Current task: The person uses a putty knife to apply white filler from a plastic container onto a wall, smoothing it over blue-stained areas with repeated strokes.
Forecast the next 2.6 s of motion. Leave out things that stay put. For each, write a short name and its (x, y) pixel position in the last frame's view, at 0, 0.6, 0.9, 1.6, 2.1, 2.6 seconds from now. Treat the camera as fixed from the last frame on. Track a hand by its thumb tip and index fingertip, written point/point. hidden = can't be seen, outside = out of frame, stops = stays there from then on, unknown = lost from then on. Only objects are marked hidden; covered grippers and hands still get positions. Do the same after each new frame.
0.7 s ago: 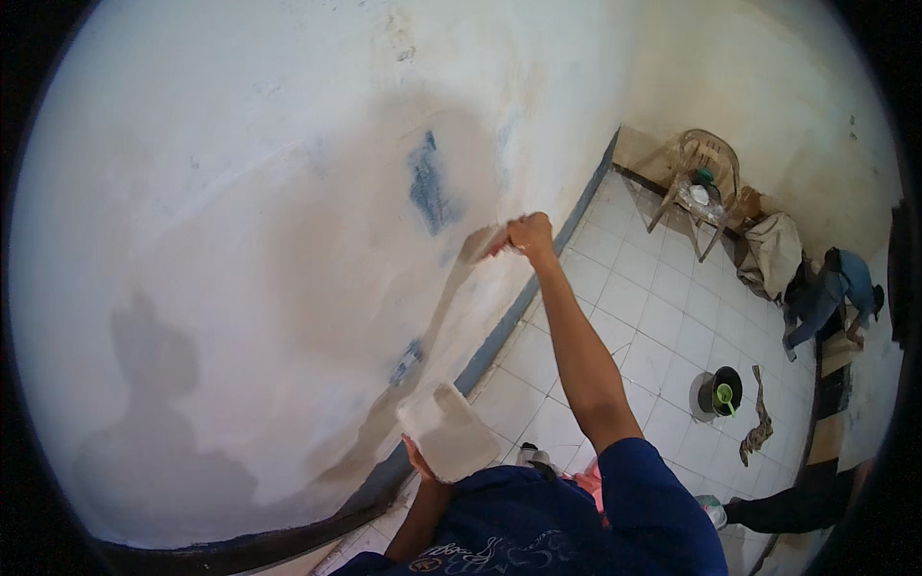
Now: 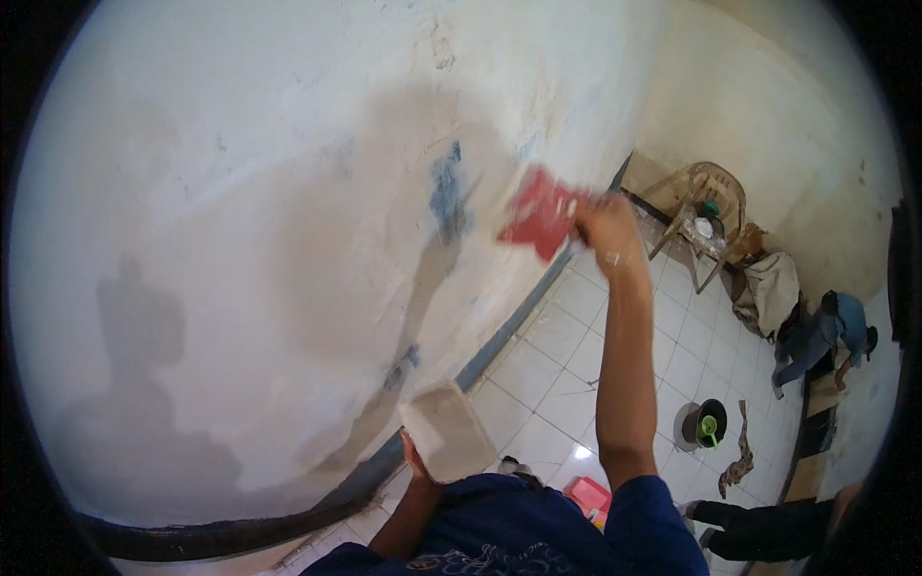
red putty knife: (545, 212) (478, 311) (471, 301) (454, 227) (537, 245) (479, 262)
right hand: (564, 200)/(561, 209) (492, 297)/(491, 306) (487, 287)/(485, 294) (474, 192)/(476, 203) (558, 222)/(554, 235) (496, 243)/(500, 253)

